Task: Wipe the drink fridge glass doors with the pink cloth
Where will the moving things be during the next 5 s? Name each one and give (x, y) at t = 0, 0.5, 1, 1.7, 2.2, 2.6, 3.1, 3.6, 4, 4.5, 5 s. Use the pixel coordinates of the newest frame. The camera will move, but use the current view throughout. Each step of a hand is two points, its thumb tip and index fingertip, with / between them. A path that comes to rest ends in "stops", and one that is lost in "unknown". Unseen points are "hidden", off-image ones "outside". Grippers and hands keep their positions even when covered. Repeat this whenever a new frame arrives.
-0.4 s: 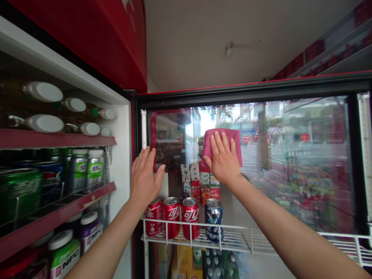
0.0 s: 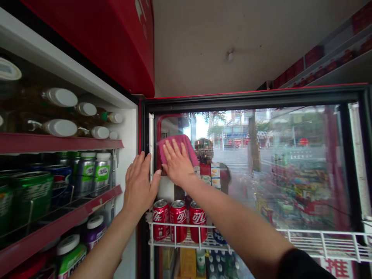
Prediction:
pink cloth: (177, 153) (197, 141) (218, 149) (240, 144) (287, 141) (317, 142) (295, 159) (334, 167) (315, 170) (273, 173) (335, 181)
left hand: (158, 171)/(150, 154) (172, 164)/(164, 149) (168, 169)/(160, 151) (212, 168)/(204, 146) (251, 173)/(242, 151) (277, 181)/(268, 159) (285, 185)/(272, 161) (295, 192)/(280, 168) (279, 207)/(267, 182) (282, 204)/(268, 179) (272, 217)/(264, 190)
right hand: (163, 163)/(163, 145) (180, 150)/(183, 131) (201, 158)/(205, 140) (226, 155)/(228, 135) (270, 149)/(275, 129) (298, 150)/(304, 129) (282, 170)/(286, 149) (317, 175)/(324, 154) (295, 180)/(299, 156) (269, 188)/(259, 167) (312, 189)/(317, 167)

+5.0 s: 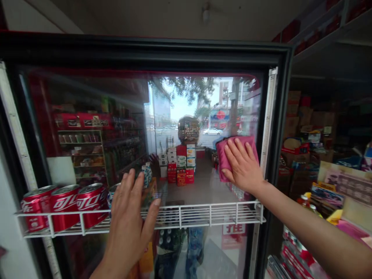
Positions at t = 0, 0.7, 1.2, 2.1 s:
pink cloth: (237, 159) (177, 155) (116, 153) (79, 161)
left hand: (155, 200)/(143, 173) (110, 212)/(92, 183) (54, 223)/(25, 195) (23, 222)/outside
right hand: (222, 167)/(225, 145) (166, 168)/(159, 144) (101, 172)/(86, 150) (65, 184)/(44, 167)

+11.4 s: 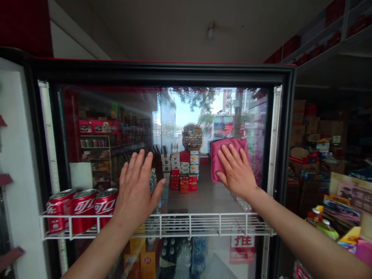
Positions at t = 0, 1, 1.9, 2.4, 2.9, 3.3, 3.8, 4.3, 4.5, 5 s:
pink cloth: (230, 159) (132, 155) (84, 162) (106, 157) (165, 159) (140, 146) (114, 126) (172, 158) (175, 160) (188, 109)
left hand: (162, 179)/(152, 152) (89, 189)/(71, 163) (79, 167)/(77, 152) (120, 162)/(109, 142) (177, 175)/(182, 154) (156, 156)/(150, 134) (134, 135)/(119, 109) (186, 166)/(181, 143) (187, 173)/(190, 151) (206, 118)/(192, 94)
right hand: (216, 169)/(217, 149) (116, 172)/(110, 150) (89, 173)/(84, 168) (149, 188)/(148, 173) (189, 209)/(193, 187) (193, 216)/(194, 196) (180, 214)/(181, 195) (204, 211)/(203, 192) (216, 209)/(214, 193) (240, 206)/(237, 191)

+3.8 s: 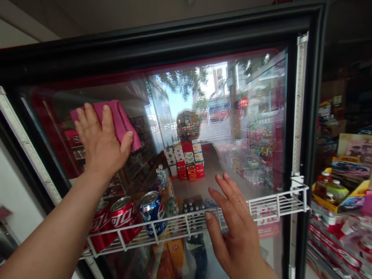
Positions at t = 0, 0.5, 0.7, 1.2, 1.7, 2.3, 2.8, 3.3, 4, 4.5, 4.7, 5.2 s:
pink cloth: (106, 127) (184, 151) (187, 153) (193, 89) (215, 158) (225, 93) (238, 136) (256, 94) (271, 96) (273, 80) (272, 113) (264, 148)
left hand: (133, 133)/(106, 104) (201, 158)/(191, 133) (203, 165)/(202, 140) (216, 97)/(194, 67) (222, 168)/(228, 142) (242, 100)/(229, 70) (250, 150)/(251, 123) (273, 105)/(269, 73) (288, 107)/(289, 78) (293, 93)/(292, 63) (290, 123)/(291, 95) (279, 169)/(288, 143)
right hand: (212, 214)/(209, 193) (241, 206)/(235, 186) (252, 200)/(246, 183) (278, 192)/(272, 176) (283, 207)/(279, 193) (293, 188)/(286, 176) (293, 191)/(289, 180) (300, 185)/(295, 177) (309, 186)/(303, 175) (304, 188)/(299, 178) (300, 191)/(296, 181) (305, 198)/(299, 186)

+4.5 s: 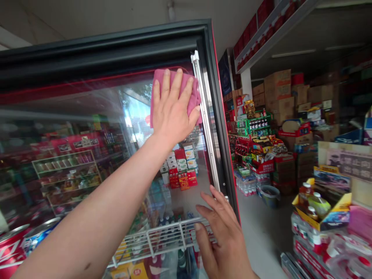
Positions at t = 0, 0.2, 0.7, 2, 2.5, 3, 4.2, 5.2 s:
pink cloth: (175, 98) (181, 132) (188, 168) (156, 164) (131, 157) (62, 134) (66, 142) (13, 146)
left hand: (200, 110)/(193, 79) (204, 143)/(198, 113) (205, 193)/(210, 164) (172, 180)/(176, 158) (153, 167)/(145, 141) (90, 141)/(69, 114) (84, 158)/(79, 128) (43, 155)/(24, 126)
right hand: (202, 224)/(196, 211) (198, 228)/(193, 215) (197, 238)/(191, 223) (207, 251)/(201, 235) (159, 222)/(152, 204) (98, 223)/(89, 208) (23, 248)/(13, 237) (21, 256)/(13, 249)

